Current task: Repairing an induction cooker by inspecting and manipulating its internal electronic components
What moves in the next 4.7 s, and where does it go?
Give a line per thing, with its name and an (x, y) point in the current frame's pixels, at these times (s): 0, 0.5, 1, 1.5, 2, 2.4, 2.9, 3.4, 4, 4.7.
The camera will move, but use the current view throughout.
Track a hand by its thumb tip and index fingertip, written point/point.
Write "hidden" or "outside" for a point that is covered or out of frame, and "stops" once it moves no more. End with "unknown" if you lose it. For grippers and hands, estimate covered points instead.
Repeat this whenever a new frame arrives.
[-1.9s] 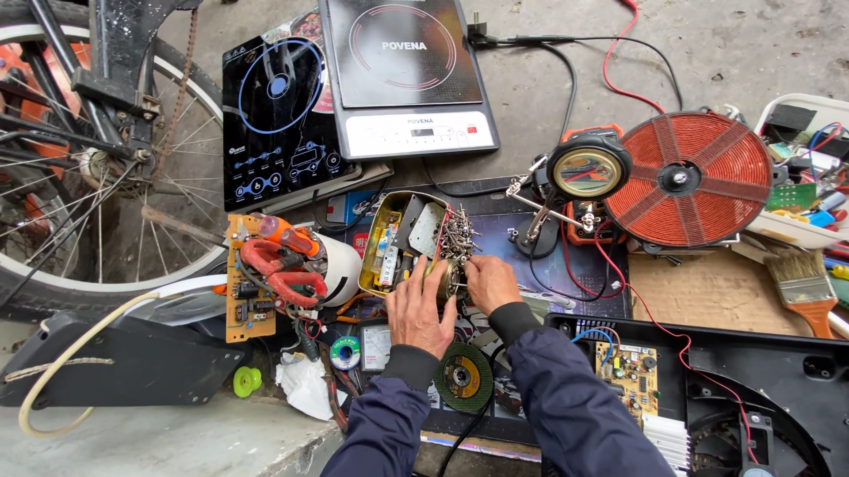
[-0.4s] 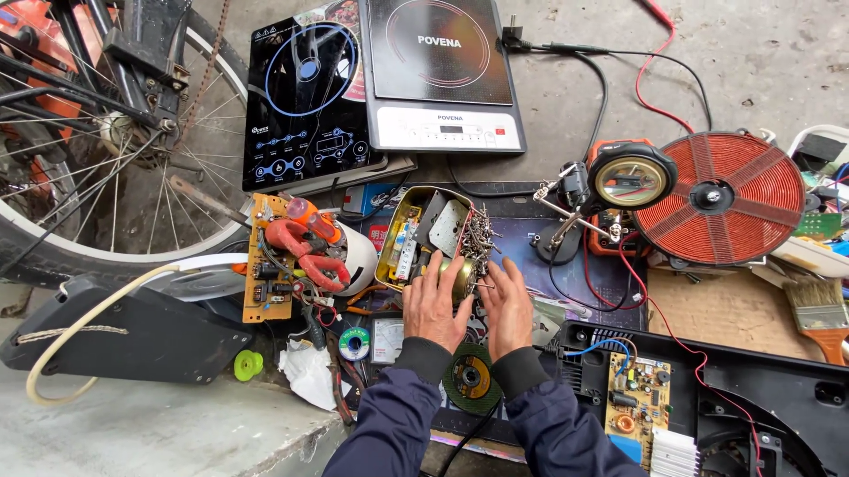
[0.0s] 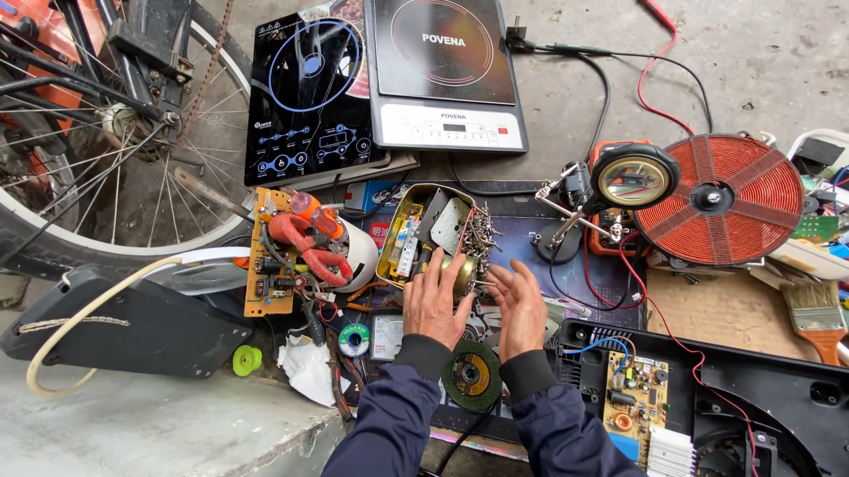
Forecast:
left hand: (472, 295)/(463, 256) (473, 295)/(464, 257) (473, 296)/(466, 257) (470, 298)/(450, 246) (469, 300)/(444, 242) (473, 299)/(468, 254) (431, 277)/(437, 247) (432, 282)/(449, 253) (465, 304)/(451, 246) (466, 299)/(453, 246)
right hand: (518, 275)/(516, 258) (533, 248)/(525, 237) (509, 261)/(498, 244) (484, 259)/(492, 231) (513, 255)/(522, 228) (488, 256)/(484, 232) (510, 267)/(501, 258) (494, 259)/(489, 247) (513, 261)/(502, 256) (514, 265)/(501, 255)

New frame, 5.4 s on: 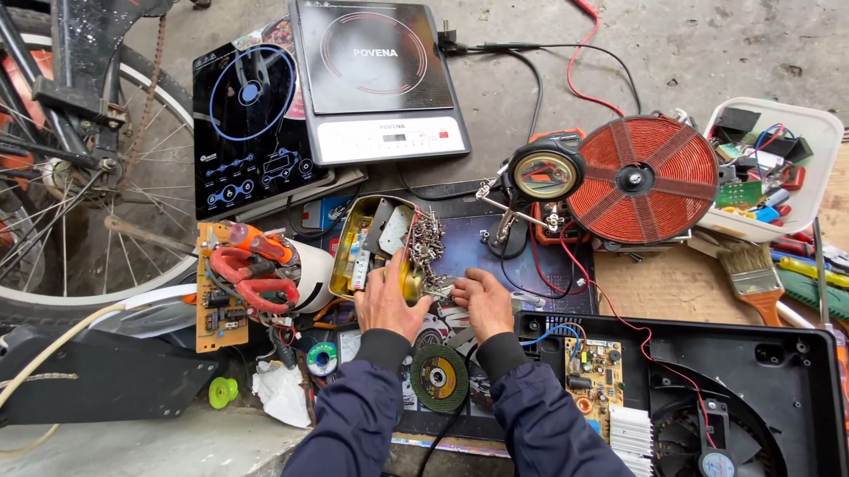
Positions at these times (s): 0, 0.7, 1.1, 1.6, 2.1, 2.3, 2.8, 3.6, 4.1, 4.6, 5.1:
yellow metal tin of parts: (377, 248) (372, 244) (376, 247) (389, 250) stops
left hand: (431, 300)/(401, 249) (418, 297)/(389, 246) (424, 299)/(394, 249) (443, 309)/(410, 253) stops
right hand: (468, 287)/(468, 272) (436, 285)/(436, 265) (458, 281)/(457, 278) (469, 279)/(473, 281) (454, 273)/(449, 268) (484, 272)/(482, 266) (461, 263)/(467, 250) (429, 282)/(428, 273) (466, 264)/(464, 236) (458, 256)/(466, 242) (447, 271)/(449, 262)

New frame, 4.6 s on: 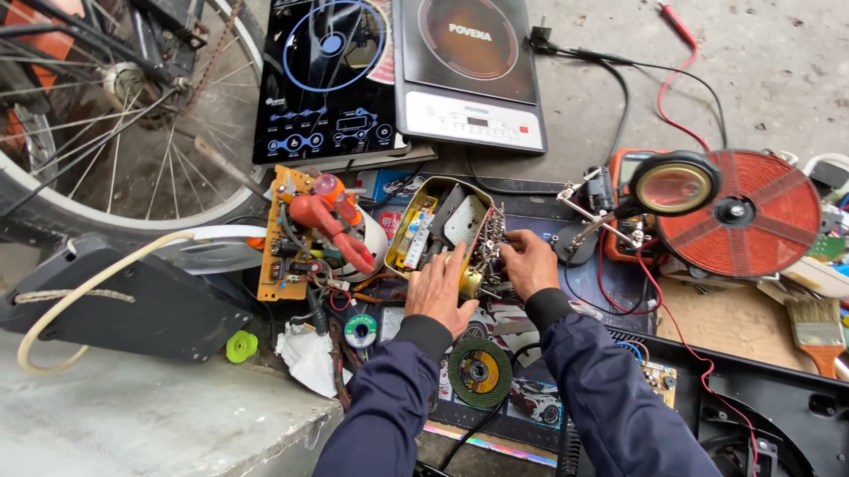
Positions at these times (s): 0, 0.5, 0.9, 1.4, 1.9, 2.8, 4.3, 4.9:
right hand: (497, 250)/(504, 238) (496, 262)/(497, 254) (476, 271)/(477, 262) (482, 274)/(486, 267) (489, 280)/(484, 264) (506, 263)/(500, 246) (492, 302)/(493, 303) (495, 297)/(495, 298)

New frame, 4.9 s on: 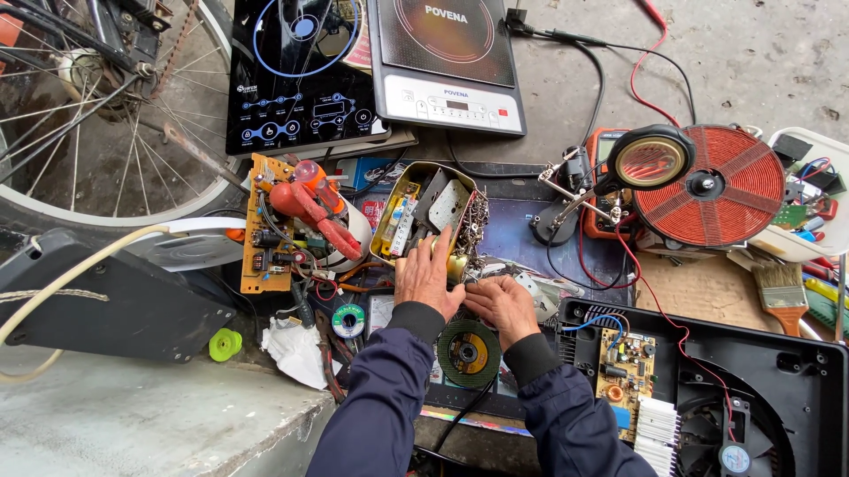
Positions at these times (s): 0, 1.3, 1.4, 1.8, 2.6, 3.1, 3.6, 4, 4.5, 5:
left hand: (458, 289)/(447, 225) (457, 286)/(445, 223) (458, 287)/(445, 223) (457, 287)/(446, 224) (460, 284)/(443, 225) (458, 283)/(435, 221) (465, 288)/(433, 223) (445, 339)/(456, 335) (448, 375)/(459, 360) (414, 255)/(426, 239)
right hand: (481, 281)/(481, 283) (475, 284)/(476, 269) (474, 276)/(473, 265) (477, 274)/(476, 275) (475, 283)/(473, 285) (473, 251)/(472, 249) (567, 284)/(563, 240) (753, 403)/(741, 390) (728, 442)/(763, 320) (628, 394)/(614, 332)

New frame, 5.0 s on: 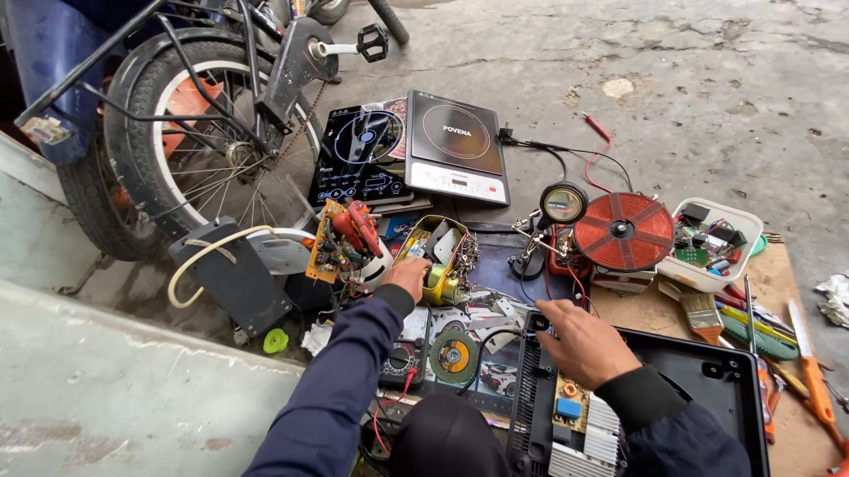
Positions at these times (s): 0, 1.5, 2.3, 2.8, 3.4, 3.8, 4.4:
large round brass-coloured speaker magnet: (434, 276) hidden hidden (468, 281) (544, 313) (573, 323) (558, 320)
left hand: (420, 274)/(430, 265) (431, 288)/(447, 265) (422, 265)/(442, 249) (472, 297)/(456, 262) (447, 307)/(422, 277) (454, 302)/(431, 286) (453, 302)/(433, 285)
right hand: (543, 335)/(539, 301) (521, 343)/(518, 313) (522, 341)/(521, 317) (497, 285)/(512, 273) (538, 299)/(533, 304) (564, 304)/(559, 312) (547, 301)/(544, 311)

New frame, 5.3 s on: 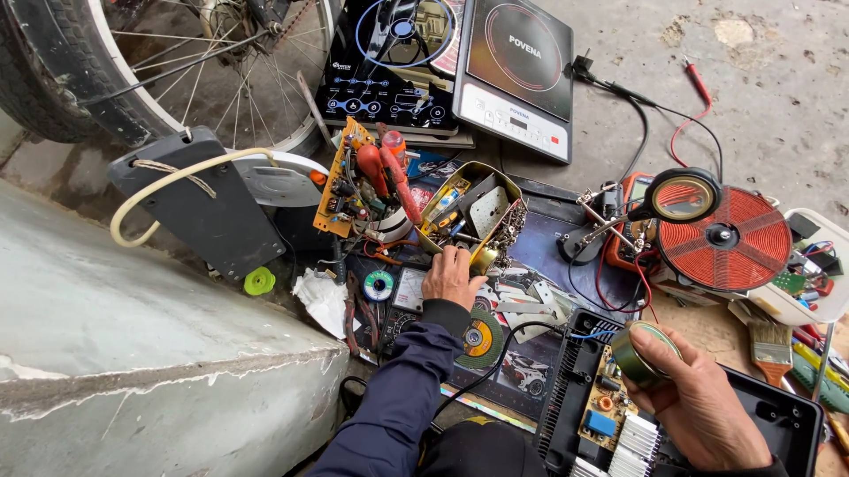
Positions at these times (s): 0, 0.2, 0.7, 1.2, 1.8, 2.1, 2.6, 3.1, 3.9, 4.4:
large round brass-coloured speaker magnet: (643, 354) (636, 353) (638, 351) (626, 349) (501, 309) (485, 309) (468, 314) (456, 316) (453, 258) (475, 237)
left hand: (481, 277)/(465, 259) (483, 275)/(464, 261) (488, 277)/(464, 259) (487, 269)/(465, 259) (499, 339)/(474, 277) (487, 342)/(468, 286) (471, 340)/(458, 295) (446, 323)/(464, 307) (461, 257)/(439, 244) (485, 243)/(466, 229)
right hand: (642, 336)/(621, 335) (634, 337)/(617, 337) (634, 336)/(618, 338) (633, 335)/(607, 330) (497, 314)/(518, 287) (478, 329)/(502, 294) (478, 341)/(486, 308) (474, 352)/(480, 314) (480, 286)/(483, 279) (495, 265)/(502, 262)

